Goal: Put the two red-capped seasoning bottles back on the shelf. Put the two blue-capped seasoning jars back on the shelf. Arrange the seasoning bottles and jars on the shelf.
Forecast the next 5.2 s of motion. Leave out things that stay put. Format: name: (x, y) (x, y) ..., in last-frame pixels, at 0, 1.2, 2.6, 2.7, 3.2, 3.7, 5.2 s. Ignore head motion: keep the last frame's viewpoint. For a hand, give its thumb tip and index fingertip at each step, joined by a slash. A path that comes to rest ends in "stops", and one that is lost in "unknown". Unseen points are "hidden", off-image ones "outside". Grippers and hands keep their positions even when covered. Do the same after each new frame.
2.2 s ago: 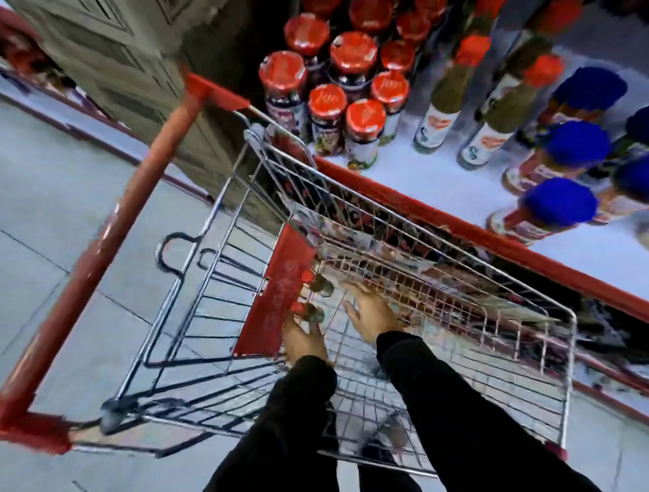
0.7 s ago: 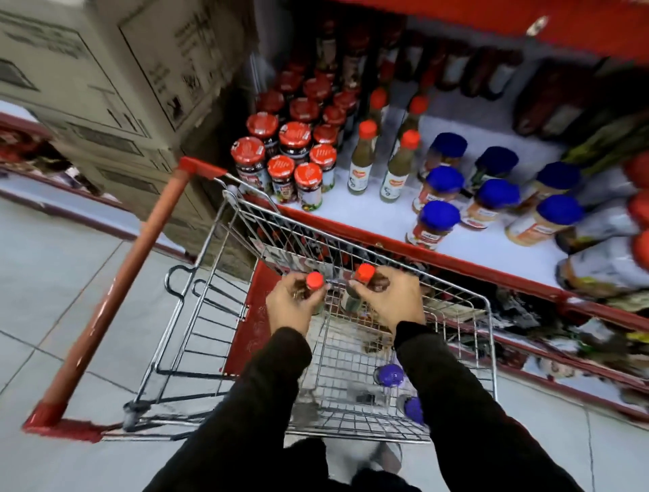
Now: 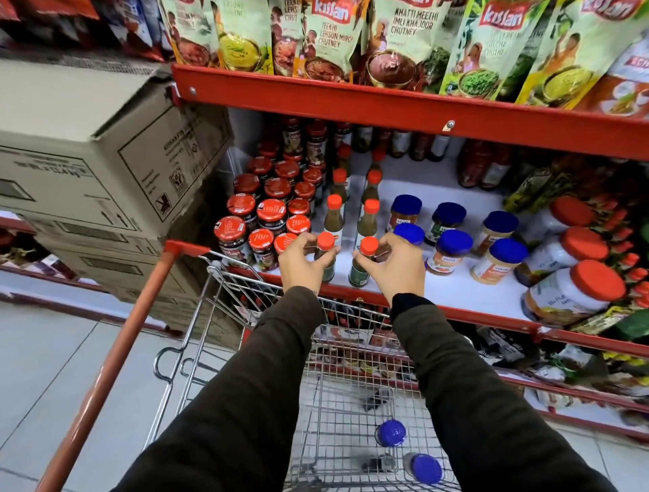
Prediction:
blue-capped jar of dark seasoning: (390, 433) (390, 433) (392, 408) (397, 402) (454, 343) (466, 283) (456, 283)
blue-capped jar of beige seasoning: (424, 468) (424, 468) (444, 422) (454, 417) (519, 351) (521, 293) (509, 292)
left hand: (340, 249)/(326, 246) (375, 393)/(357, 370) (395, 425)/(380, 400) (399, 421)/(381, 395) (464, 360)/(442, 335) (477, 296)/(454, 274) (335, 259)/(305, 233)
right hand: (356, 253)/(373, 254) (420, 413)/(428, 383) (435, 441)/(444, 416) (445, 438)/(452, 409) (517, 373)/(533, 348) (512, 306)/(526, 291) (366, 262)/(387, 241)

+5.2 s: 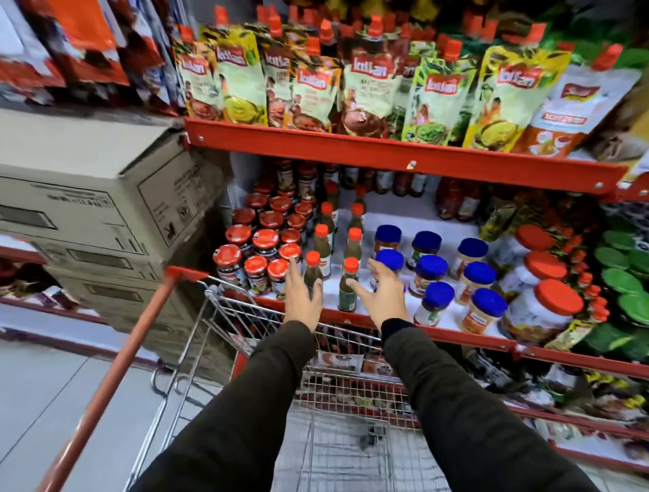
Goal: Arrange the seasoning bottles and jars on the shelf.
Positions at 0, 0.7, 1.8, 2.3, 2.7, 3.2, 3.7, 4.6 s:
left hand: (320, 280)/(294, 257) (324, 270)/(309, 264) (319, 275)/(313, 264) (323, 273)/(304, 258) (365, 288)/(354, 275) (434, 302)/(425, 302) (433, 292)/(429, 299) (479, 293)/(496, 300)
right hand: (348, 281)/(368, 263) (345, 280)/(350, 266) (346, 283)/(350, 270) (348, 281)/(358, 263) (436, 285)/(445, 280) (468, 279)/(444, 285) (479, 290)/(452, 296) (523, 310)/(502, 304)

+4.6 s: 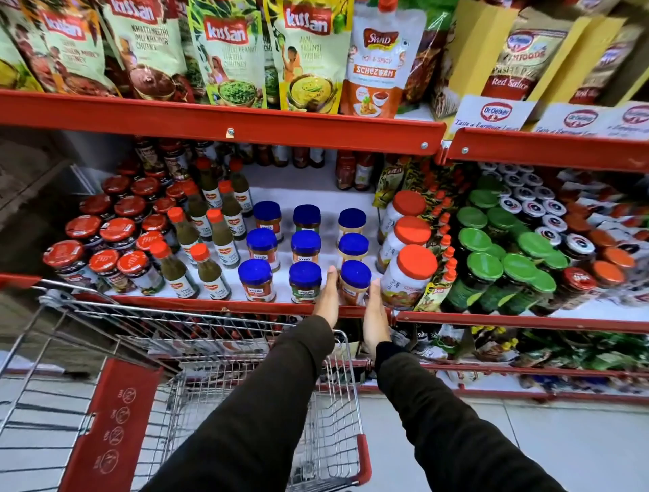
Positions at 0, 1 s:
left hand: (338, 267)/(360, 272) (343, 278)/(336, 260)
right hand: (375, 281)/(367, 275) (447, 291)/(420, 294)

